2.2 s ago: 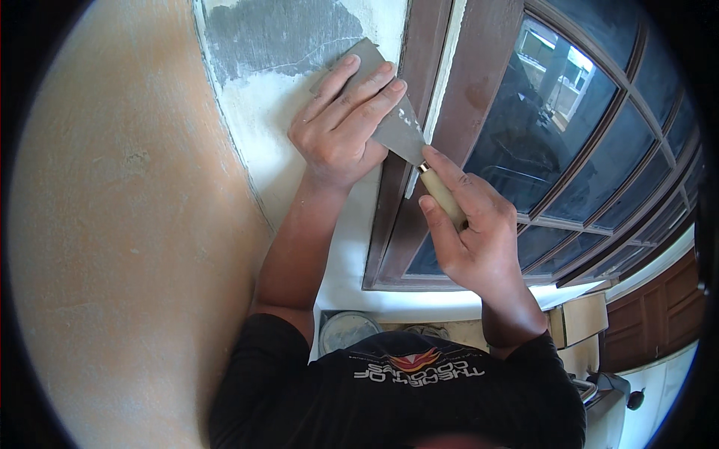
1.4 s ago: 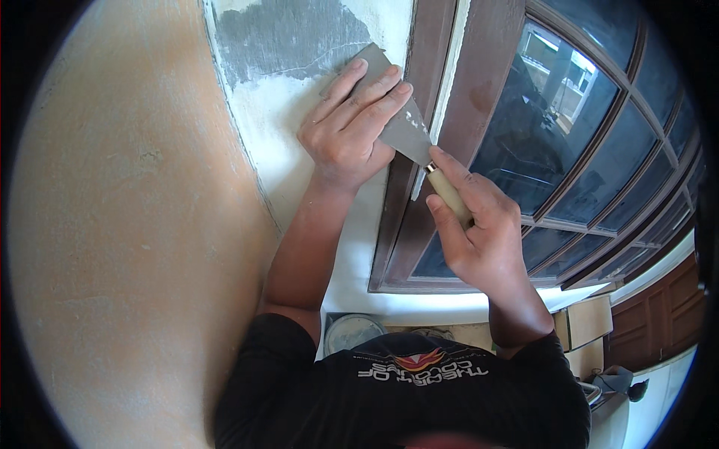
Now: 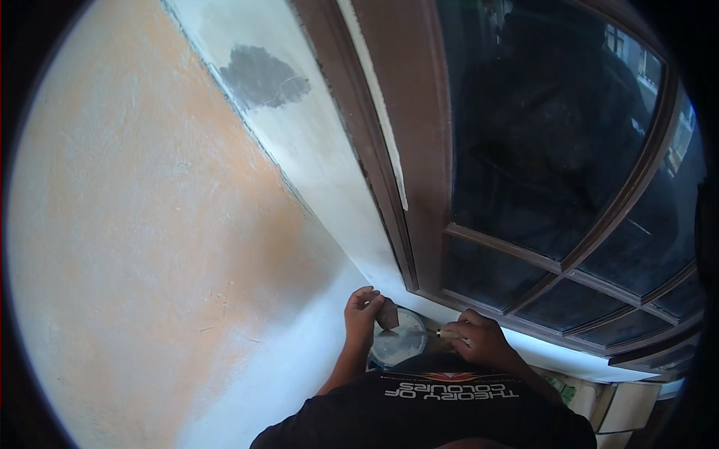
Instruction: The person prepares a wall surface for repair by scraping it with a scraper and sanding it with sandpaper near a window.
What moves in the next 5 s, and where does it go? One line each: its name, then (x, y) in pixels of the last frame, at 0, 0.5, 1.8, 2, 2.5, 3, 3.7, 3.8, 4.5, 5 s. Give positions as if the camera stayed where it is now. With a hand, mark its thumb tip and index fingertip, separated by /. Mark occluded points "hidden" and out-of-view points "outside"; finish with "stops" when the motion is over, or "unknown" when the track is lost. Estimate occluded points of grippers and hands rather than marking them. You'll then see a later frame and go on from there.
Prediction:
metal scraper with pale handle: (429, 330) (409, 313) (394, 298) (393, 293) (411, 319) (416, 324) (420, 318) (419, 317) (382, 197) (359, 162)
folded piece of sandpaper: (384, 312) (357, 289) (340, 316) (329, 304) (329, 261) (350, 100) (296, 78) (336, 121) (302, 225) hidden
left hand: (382, 297)/(372, 287) (343, 277)/(346, 275) (322, 309)/(331, 302) (312, 305)/(320, 294) (316, 258)/(321, 247) (331, 112)/(352, 93) (304, 103)/(311, 76) (332, 142)/(350, 122) (315, 215)/(305, 189) (353, 135)/(346, 117)
right hand: (451, 344)/(446, 327) (435, 337)/(438, 318) (424, 313)/(411, 297) (421, 314)/(413, 294) (433, 338)/(431, 320) (435, 344)/(434, 323) (440, 341)/(441, 320) (441, 341)/(442, 320) (431, 258)/(412, 217) (400, 231)/(380, 187)

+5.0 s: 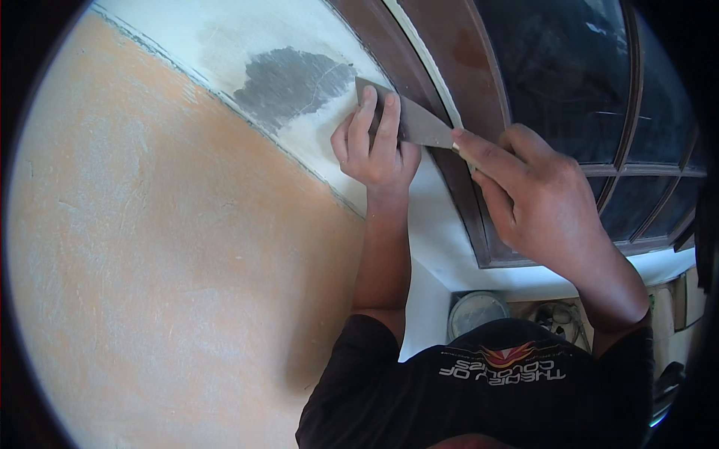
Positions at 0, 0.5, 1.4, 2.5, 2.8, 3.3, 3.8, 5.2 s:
left hand: (403, 115)/(394, 95) (407, 117)/(402, 96) (393, 120)/(393, 95) (393, 113)/(395, 91) (390, 116)/(395, 92) (382, 116)/(391, 89) (391, 109)/(391, 86) (410, 116)/(386, 88)
right hand: (499, 177)/(470, 138) (499, 197)/(467, 153) (490, 200)/(460, 159) (494, 201)/(467, 157) (492, 201)/(466, 158) (489, 198)/(465, 156) (490, 194)/(465, 149) (494, 196)/(468, 154)

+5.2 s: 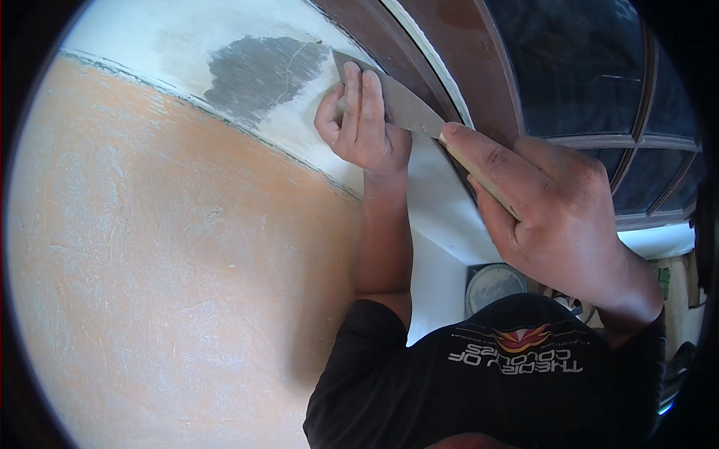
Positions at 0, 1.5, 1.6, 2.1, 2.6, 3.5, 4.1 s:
left hand: (396, 94)/(363, 67) (376, 94)/(371, 72) (377, 96)/(372, 75) (382, 93)/(371, 73) (379, 94)/(370, 73) (376, 97)/(369, 75) (380, 99)/(373, 79)

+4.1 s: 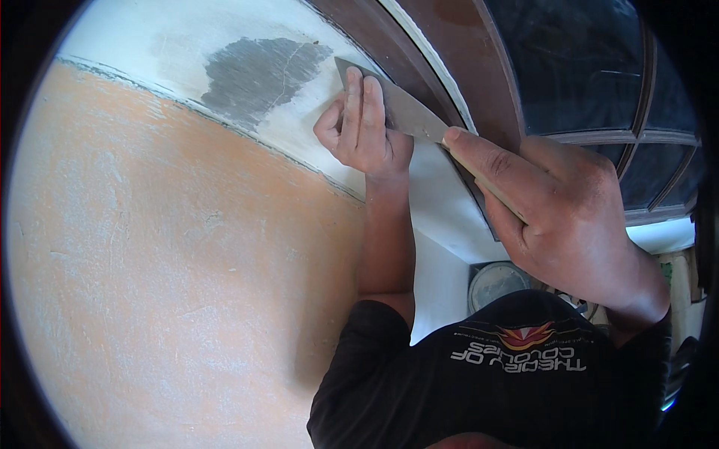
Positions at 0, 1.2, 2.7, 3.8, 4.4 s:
left hand: (379, 96)/(371, 77) (376, 98)/(363, 75) (370, 97)/(362, 73) (366, 103)/(358, 74) (380, 103)/(359, 81)
right hand: (505, 182)/(462, 136) (497, 174)/(455, 130) (503, 173)/(455, 129) (498, 167)/(456, 127) (500, 174)/(460, 132)

